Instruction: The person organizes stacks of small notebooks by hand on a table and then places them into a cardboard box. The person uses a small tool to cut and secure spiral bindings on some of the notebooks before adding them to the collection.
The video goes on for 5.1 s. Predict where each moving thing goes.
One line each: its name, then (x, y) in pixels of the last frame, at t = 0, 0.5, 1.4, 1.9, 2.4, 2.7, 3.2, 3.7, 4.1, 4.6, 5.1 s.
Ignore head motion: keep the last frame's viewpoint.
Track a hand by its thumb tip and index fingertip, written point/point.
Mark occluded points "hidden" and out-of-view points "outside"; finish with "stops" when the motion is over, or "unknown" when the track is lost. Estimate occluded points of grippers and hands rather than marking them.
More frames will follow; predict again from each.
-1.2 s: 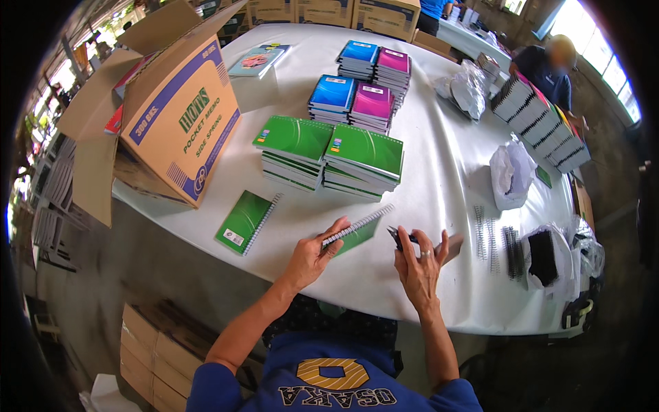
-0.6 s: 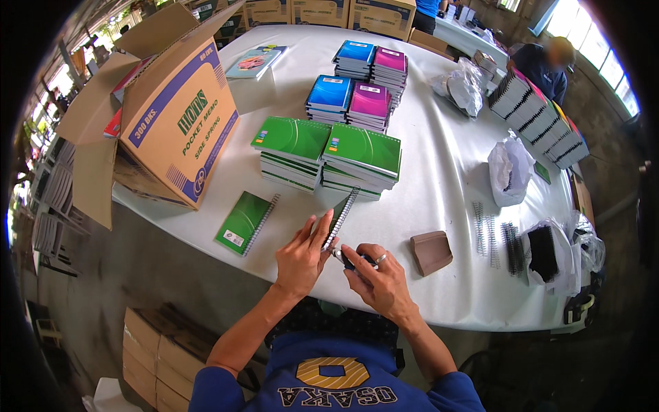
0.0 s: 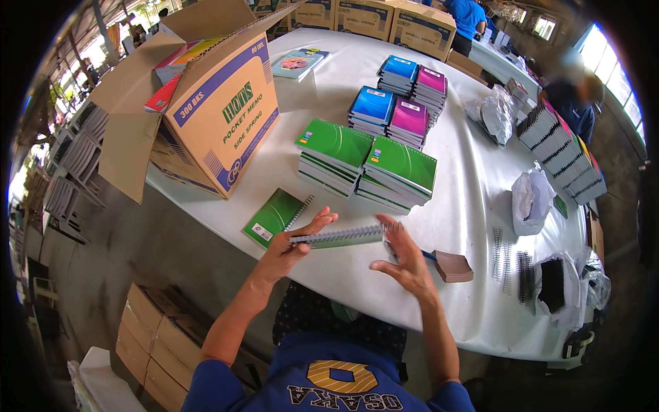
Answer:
green spiral notebook: (338, 238) (266, 212) (277, 217) stops
green spiral notebook: (335, 143) (335, 143) (337, 145) (350, 237) (365, 259) (350, 259) (353, 254) (359, 253) (358, 253) (355, 253) (359, 270)
blue-handled pliers: (414, 250) (422, 238) stops
brown leather pad: (453, 267) (453, 267) (453, 267) (453, 267) (453, 267) (453, 267) (453, 267) (453, 267) (453, 267) (453, 267) (429, 270)
wire spiral coil: (497, 253) (497, 253) (497, 253) (497, 253) (497, 253) (497, 253) (501, 250) (417, 261) (413, 263) (407, 266) (411, 297)
left hand: (316, 248)/(329, 214) (265, 211)/(271, 174) (337, 170)/(356, 142) (343, 255)/(361, 228) (372, 266)/(352, 206) (386, 269)/(393, 241) (387, 265)/(394, 236) (390, 266)/(398, 237) (389, 268)/(401, 239) (389, 270)/(400, 246) (376, 287)/(400, 253)
right hand: (371, 261)/(384, 220) (307, 264)/(299, 245) (414, 251)/(411, 233) (377, 243)/(367, 244) (380, 270)/(376, 259) (453, 248)/(452, 238) (497, 229)/(496, 224) (401, 262)/(402, 255) (402, 268)/(405, 255) (415, 269)/(422, 258) (436, 284)/(424, 263)

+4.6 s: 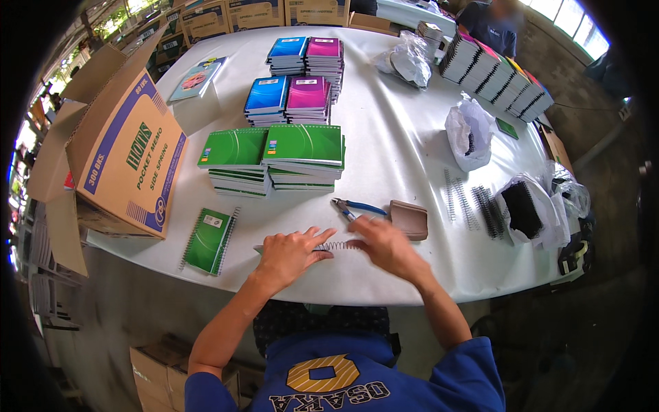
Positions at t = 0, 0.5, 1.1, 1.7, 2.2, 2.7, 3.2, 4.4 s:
green spiral notebook: (291, 249) (300, 265) (304, 252) (298, 250) (295, 252) (295, 243) (275, 233) (231, 225)
blue-handled pliers: (353, 209) (353, 209) (353, 209) (353, 209) (353, 209) (353, 209) (335, 236) (345, 237)
brown leather pad: (409, 219) (365, 244) (337, 241) (310, 235) (288, 239) (394, 193) (368, 214) (368, 214)
wire spiral coil: (344, 246) (356, 277) (355, 262) (325, 251) (307, 252) (296, 231) (287, 233) (242, 226)
left hand: (330, 254)/(334, 227) (324, 275)/(334, 234) (309, 258)/(310, 217) (301, 253)/(272, 195) (299, 256)/(267, 199) (286, 248)/(293, 224) (295, 258)/(279, 228) (246, 250)/(227, 220)
right hand: (359, 244)/(362, 230) (381, 255)/(362, 237) (366, 248)/(342, 240) (344, 241)/(326, 235) (329, 241)/(308, 236) (388, 217)/(385, 199) (343, 246)/(333, 223) (344, 247)/(337, 231)

